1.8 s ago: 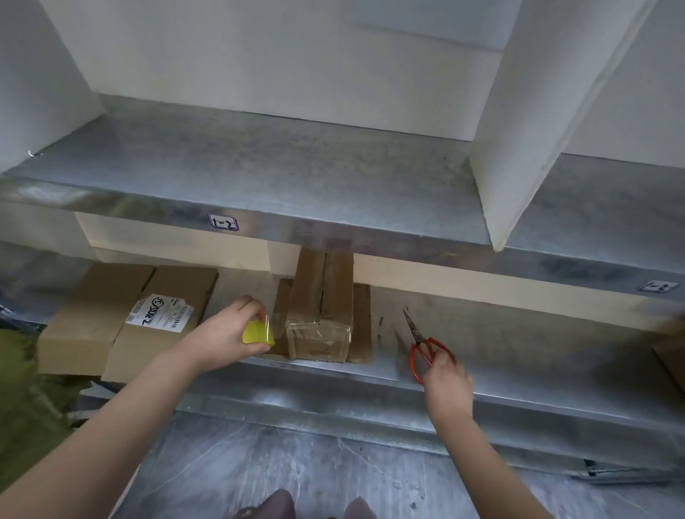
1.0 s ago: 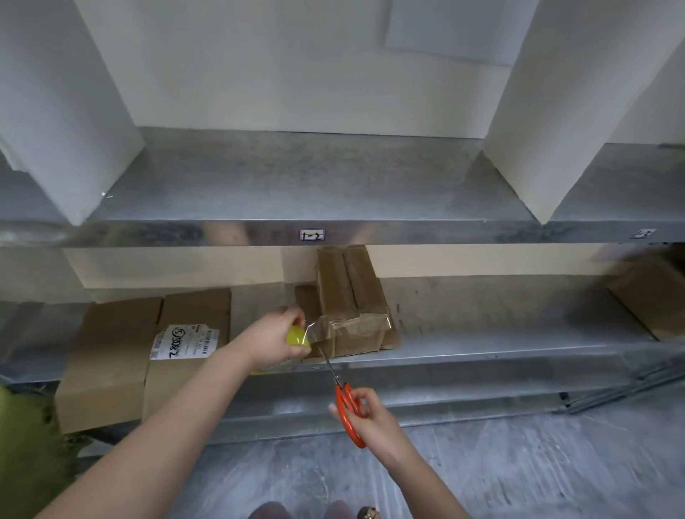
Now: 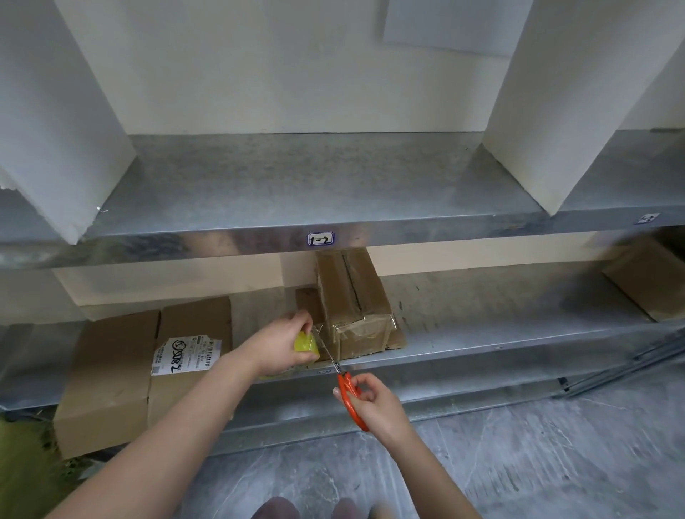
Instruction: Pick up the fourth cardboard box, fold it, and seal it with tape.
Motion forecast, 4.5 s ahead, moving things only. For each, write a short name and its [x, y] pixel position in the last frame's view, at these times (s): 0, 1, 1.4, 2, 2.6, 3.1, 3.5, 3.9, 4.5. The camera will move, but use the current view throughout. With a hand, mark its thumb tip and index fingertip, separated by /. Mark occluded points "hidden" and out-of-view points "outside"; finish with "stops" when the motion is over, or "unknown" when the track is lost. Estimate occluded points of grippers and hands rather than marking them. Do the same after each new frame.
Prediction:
red-handled scissors: [344, 380] [428, 330] [427, 324] [437, 327] stops
yellowish tape roll: [304, 344] [296, 363] [300, 364] [296, 353] [291, 335] [289, 361] [285, 348] [262, 357] [252, 366]
left hand: [317, 355]/[306, 333] [320, 358]/[305, 338] [323, 359]/[307, 339] [318, 353]/[306, 331] [298, 344]/[294, 325] [302, 333]/[297, 336] [290, 325]/[286, 329] [270, 340]/[266, 342] [267, 357]/[261, 354]
right hand: [333, 386]/[345, 389] [434, 341]/[451, 325] [435, 349]/[437, 323] [375, 340]/[376, 310] [372, 343]/[373, 312] [369, 343]/[372, 312] [369, 344]/[372, 312] [368, 339]/[367, 313] [269, 367]/[276, 369]

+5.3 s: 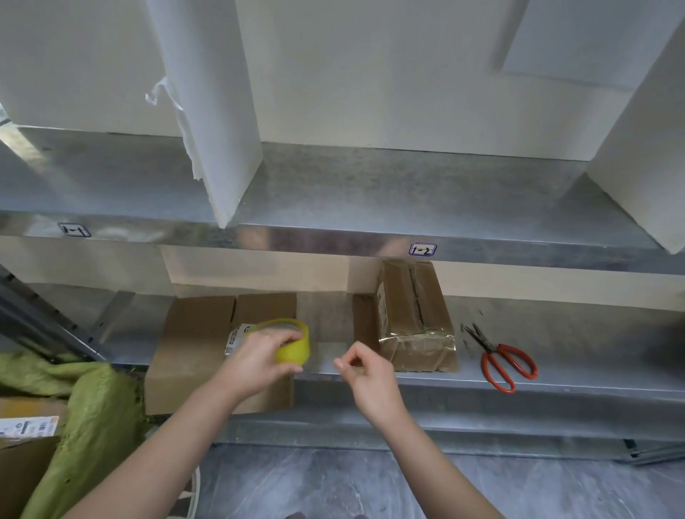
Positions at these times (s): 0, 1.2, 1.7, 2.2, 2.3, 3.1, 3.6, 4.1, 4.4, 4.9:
narrow taped cardboard box: [414, 316] [414, 316] [414, 316] [420, 317] [422, 317] [424, 321] [423, 319] [430, 329] [441, 340] [431, 314]
left hand: [303, 370]/[303, 331] [307, 364]/[302, 332] [384, 367]/[377, 330] [422, 350]/[392, 324] [418, 344]/[391, 324] [402, 344]/[410, 315] [411, 337]/[406, 315] [423, 320]/[389, 304] [423, 304]/[393, 297] [425, 340]/[398, 303]
right hand: [334, 363]/[344, 373] [330, 358]/[342, 353] [415, 364]/[413, 341] [450, 355]/[449, 331] [447, 352]/[446, 327] [448, 347]/[450, 329] [439, 341]/[448, 328] [450, 330]/[456, 317] [465, 325]/[470, 314] [449, 355]/[461, 308]

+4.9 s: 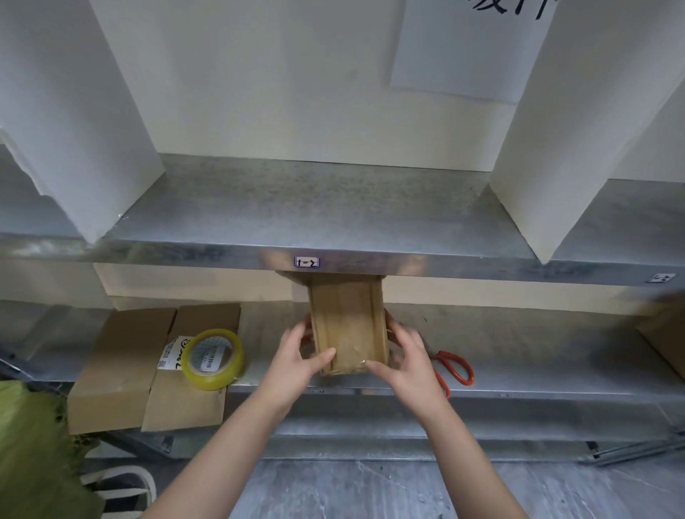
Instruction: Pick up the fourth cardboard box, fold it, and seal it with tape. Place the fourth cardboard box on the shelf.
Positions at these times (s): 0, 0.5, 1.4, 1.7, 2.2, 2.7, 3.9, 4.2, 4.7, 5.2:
narrow taped cardboard box: [348, 324] [347, 345] [437, 353] [524, 369] [625, 373] [611, 356] [612, 318] [612, 318] [612, 318] hidden
left hand: [339, 350]/[319, 314] [334, 396]/[330, 387] [341, 388]/[349, 339] [443, 420]/[450, 366] [612, 428]/[611, 382] outside/[665, 372] [662, 410]/[653, 366] [588, 423]/[576, 372] [268, 438]/[266, 382] [102, 417]/[101, 374]
right hand: [365, 365]/[382, 317] [346, 400]/[357, 391] [434, 417]/[436, 410] [558, 449]/[572, 443] outside outside outside [610, 420]/[605, 376] [314, 427]/[321, 377] [149, 408]/[160, 366]

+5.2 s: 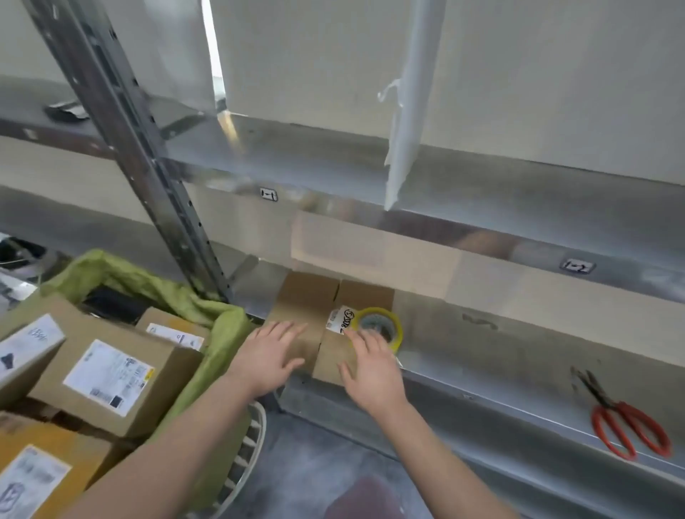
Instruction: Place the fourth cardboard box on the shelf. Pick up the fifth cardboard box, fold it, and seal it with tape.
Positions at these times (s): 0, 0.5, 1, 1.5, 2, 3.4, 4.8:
cardboard box with handwritten white label: [326, 324] [326, 324] [326, 324] [327, 329] [330, 328] [336, 295] [525, 355]
left hand: [305, 353]/[304, 319] [293, 329]/[294, 302] [289, 329]/[292, 297] [276, 320]/[288, 291] [277, 315]/[294, 282] [290, 288]/[285, 245] [478, 334]/[473, 314]
right hand: [341, 359]/[348, 326] [324, 349]/[335, 323] [321, 353]/[332, 326] [349, 385]/[360, 363] [347, 377]/[361, 361] [364, 350]/[394, 312] [617, 390]/[637, 372]

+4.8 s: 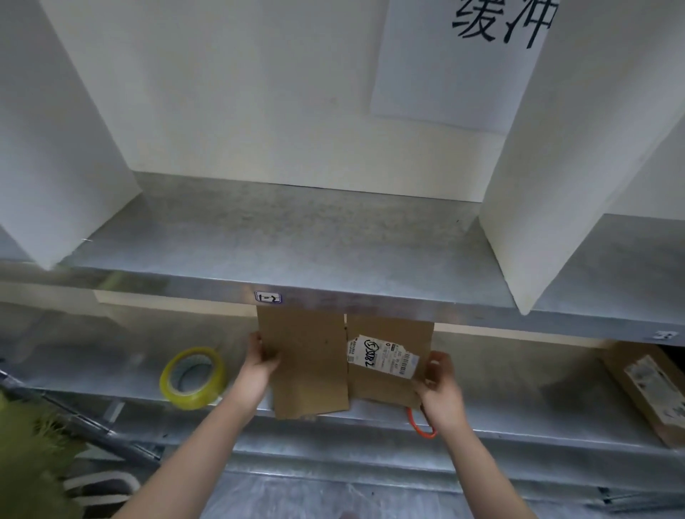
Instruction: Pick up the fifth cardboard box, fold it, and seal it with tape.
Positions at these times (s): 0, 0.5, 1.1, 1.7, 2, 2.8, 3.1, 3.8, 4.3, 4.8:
left hand: [280, 357]/[275, 337] [293, 353]/[282, 333] [272, 329]/[272, 318] [278, 332]/[261, 299] [270, 343]/[259, 309] [275, 330]/[262, 324] [271, 340]/[261, 334] [271, 359]/[268, 356] [277, 362]/[277, 354] [308, 366]/[266, 307]
right hand: [409, 380]/[420, 359] [398, 383]/[415, 359] [410, 367]/[419, 351] [423, 358]/[439, 326] [425, 369]/[439, 338] [423, 353]/[431, 349] [423, 363]/[420, 355] [425, 381]/[424, 374] [424, 365]/[424, 358] [397, 369]/[406, 343]

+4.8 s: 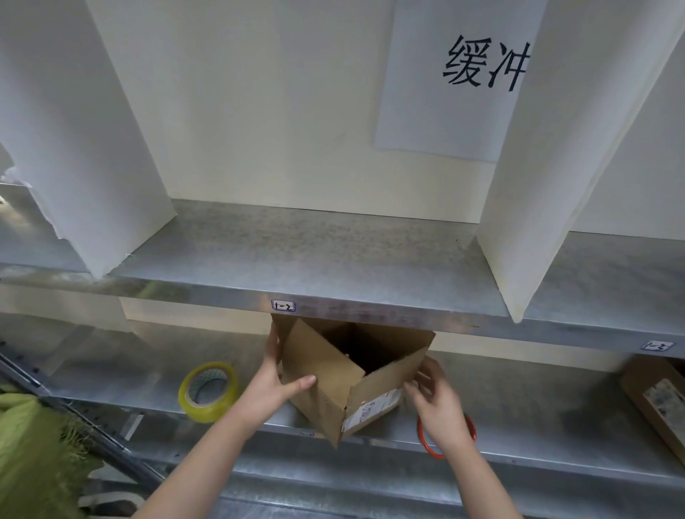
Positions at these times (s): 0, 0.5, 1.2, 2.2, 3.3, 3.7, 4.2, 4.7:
cardboard box with handwritten white label: [349, 372] [348, 380] [351, 384] [363, 385] [367, 403] [359, 412] [364, 416] [356, 420]
left hand: [318, 377]/[280, 320] [309, 384]/[286, 344] [309, 383]/[310, 366] [335, 410]/[321, 364] [316, 386]/[331, 345] [309, 409]/[331, 388] [334, 416]/[317, 374] [306, 377]/[307, 395]
right hand: [404, 384]/[413, 358] [398, 383]/[415, 351] [381, 383]/[416, 354] [390, 404]/[404, 370] [405, 416]/[420, 388] [399, 417]/[409, 397] [404, 419]/[412, 396] [403, 412]/[419, 413]

